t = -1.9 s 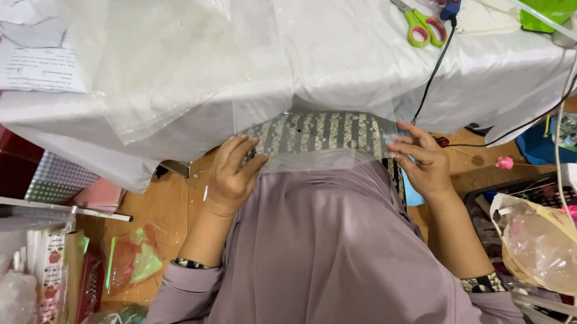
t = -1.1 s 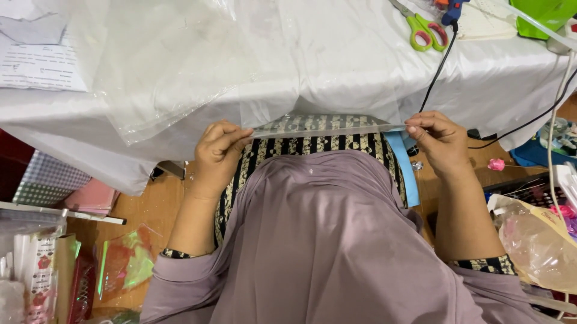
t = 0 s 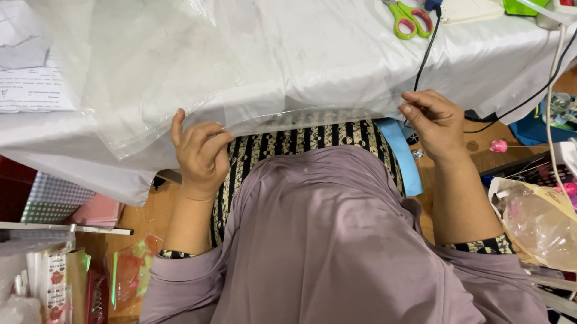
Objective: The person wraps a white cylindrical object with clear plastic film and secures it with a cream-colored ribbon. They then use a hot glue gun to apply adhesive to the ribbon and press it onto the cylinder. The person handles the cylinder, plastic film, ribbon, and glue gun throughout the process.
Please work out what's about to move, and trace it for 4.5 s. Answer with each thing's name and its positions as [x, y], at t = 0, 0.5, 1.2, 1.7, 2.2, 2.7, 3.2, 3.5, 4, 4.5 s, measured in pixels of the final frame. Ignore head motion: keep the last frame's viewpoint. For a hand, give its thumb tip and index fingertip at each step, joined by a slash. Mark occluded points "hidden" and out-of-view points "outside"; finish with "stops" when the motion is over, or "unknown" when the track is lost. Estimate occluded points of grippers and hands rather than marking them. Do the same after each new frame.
clear plastic bag with cream ribbon handles: [311, 83] [309, 84] [312, 89] [315, 93] [317, 106] stops
left hand: [228, 132]/[231, 139] [228, 128]/[228, 117] [231, 131]/[228, 132] [231, 129]/[230, 124] [230, 129]/[239, 122] [238, 129]/[242, 123] [235, 125]/[232, 109] [229, 121]/[238, 115] [235, 127]/[242, 119] [235, 124]/[238, 114]
right hand: [401, 104]/[403, 94] [403, 106]/[407, 92] [410, 104]/[409, 105] [409, 104]/[413, 95] [403, 119]/[401, 102] [400, 111]/[399, 103] [402, 105]/[403, 89] [402, 101]/[399, 96] [398, 110]/[397, 101] [400, 101]/[397, 93]

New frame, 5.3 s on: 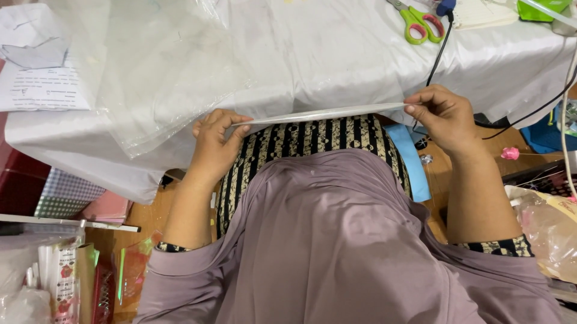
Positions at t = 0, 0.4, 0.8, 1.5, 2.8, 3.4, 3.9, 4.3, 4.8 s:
left hand: [249, 127]/[252, 124] [248, 127]/[247, 116] [249, 131]/[250, 117] [248, 126]/[246, 111] [248, 129]/[244, 119] [251, 133]/[244, 119] [249, 129]/[242, 120] [250, 129]/[246, 107] [250, 129]/[249, 109]
right hand: [406, 108]/[408, 102] [409, 107]/[410, 95] [403, 119]/[405, 98] [406, 107]/[410, 90] [402, 109]/[402, 98] [398, 116]/[401, 100] [399, 110]/[399, 103] [403, 104]/[401, 99] [406, 102]/[409, 92]

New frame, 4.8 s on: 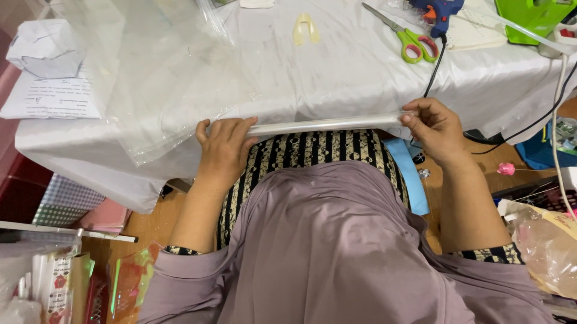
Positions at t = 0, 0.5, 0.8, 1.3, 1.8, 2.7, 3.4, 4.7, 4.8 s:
clear plastic bag with cream ribbon handles: [325, 123] [326, 122] [325, 124] [325, 123] [326, 125] [326, 124] [332, 125] stops
left hand: [255, 138]/[254, 120] [254, 136]/[257, 125] [252, 136]/[255, 118] [261, 139]/[257, 124] [263, 140]/[257, 123] [266, 140]/[257, 127] [273, 136]/[265, 124] [276, 145]/[275, 126] [280, 156]/[275, 126]
right hand: [403, 116]/[406, 107] [391, 124]/[397, 107] [394, 121]/[395, 111] [389, 128]/[395, 105] [395, 122]/[401, 102] [396, 121]/[401, 101] [397, 124]/[402, 113] [403, 124]/[408, 105] [403, 124]/[406, 107]

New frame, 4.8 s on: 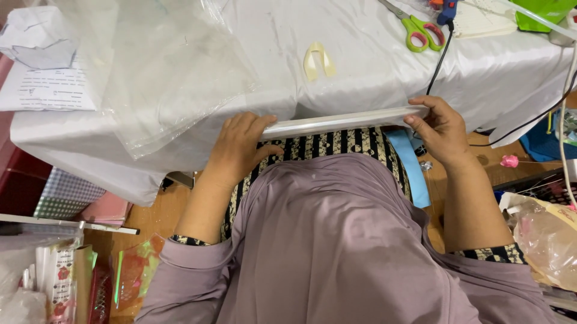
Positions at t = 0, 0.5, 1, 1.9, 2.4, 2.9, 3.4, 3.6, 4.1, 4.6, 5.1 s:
clear plastic bag with cream ribbon handles: [337, 121] [334, 125] [336, 123] [337, 129] [339, 124] [336, 132] [324, 129] [329, 83] [271, 124] [256, 123] [238, 112]
left hand: [280, 150]/[275, 119] [266, 137]/[262, 127] [264, 130]/[269, 121] [277, 144]/[270, 126] [275, 133]/[271, 118] [272, 140]/[265, 129] [265, 130]/[258, 101] [285, 135]/[272, 114] [253, 97]/[252, 85] [235, 95]/[234, 84] [233, 88]/[226, 70]
right hand: [407, 116]/[411, 99] [397, 124]/[402, 110] [404, 129]/[405, 110] [402, 139]/[404, 114] [405, 125]/[408, 103] [405, 127]/[401, 123] [385, 151]/[379, 133] [389, 125]/[395, 108] [350, 185]/[382, 127] [332, 199]/[338, 157] [324, 202]/[342, 162]

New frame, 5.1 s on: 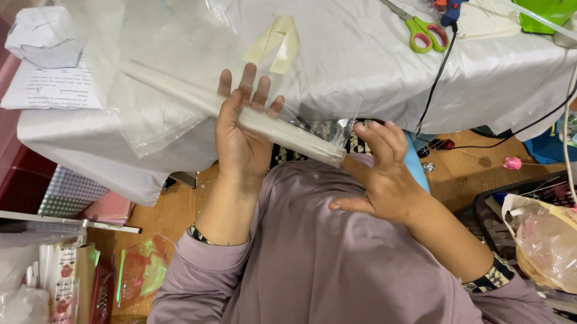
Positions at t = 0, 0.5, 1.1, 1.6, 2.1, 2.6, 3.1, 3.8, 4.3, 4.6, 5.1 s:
clear plastic bag with cream ribbon handles: [242, 115] [236, 110] [215, 106] [224, 109] [225, 110] [227, 109] [223, 113] [226, 121] [220, 122] [224, 119] [199, 115]
left hand: [237, 92]/[229, 74] [246, 92]/[239, 73] [206, 89]/[218, 75] [205, 83]/[220, 78] [204, 87]/[224, 83] [214, 86]/[230, 84] [192, 86]/[211, 85] [187, 94]/[207, 89] [188, 92]/[205, 90] [186, 91]/[205, 87] [162, 90]/[179, 87]
right hand: [325, 205]/[343, 165] [323, 191]/[324, 158] [336, 214]/[312, 169] [315, 202]/[319, 163] [384, 189]/[310, 168] [316, 212]/[312, 162] [324, 225]/[315, 174] [348, 219]/[321, 179] [373, 189]/[309, 177] [318, 228]/[319, 174] [348, 230]/[329, 168]

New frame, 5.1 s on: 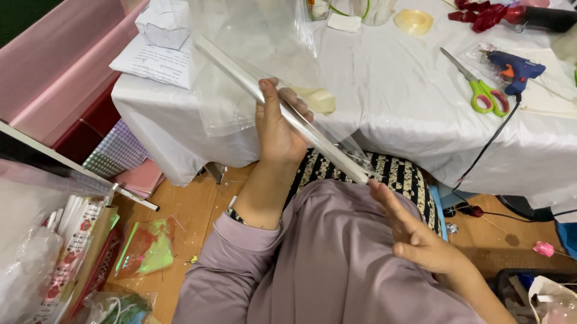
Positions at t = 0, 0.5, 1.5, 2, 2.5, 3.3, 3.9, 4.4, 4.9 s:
clear plastic bag with cream ribbon handles: [284, 110] [337, 160] [339, 156] [331, 151] [325, 152] [330, 177] [326, 170] [338, 165] [357, 184]
left hand: [264, 81]/[276, 83] [328, 152]/[334, 163] [369, 149]/[380, 140] [337, 139]/[348, 138] [339, 141]/[346, 140] [331, 184]/[336, 177] [348, 188]/[320, 174] [354, 186]/[328, 171] [351, 204]/[337, 185]
right hand: [391, 248]/[383, 187] [433, 199]/[452, 171] [448, 175]/[444, 178] [479, 198]/[435, 175] [473, 203]/[418, 176] [438, 237]/[414, 201] [447, 254]/[427, 204] [496, 231]/[441, 196] [436, 226]/[448, 212]

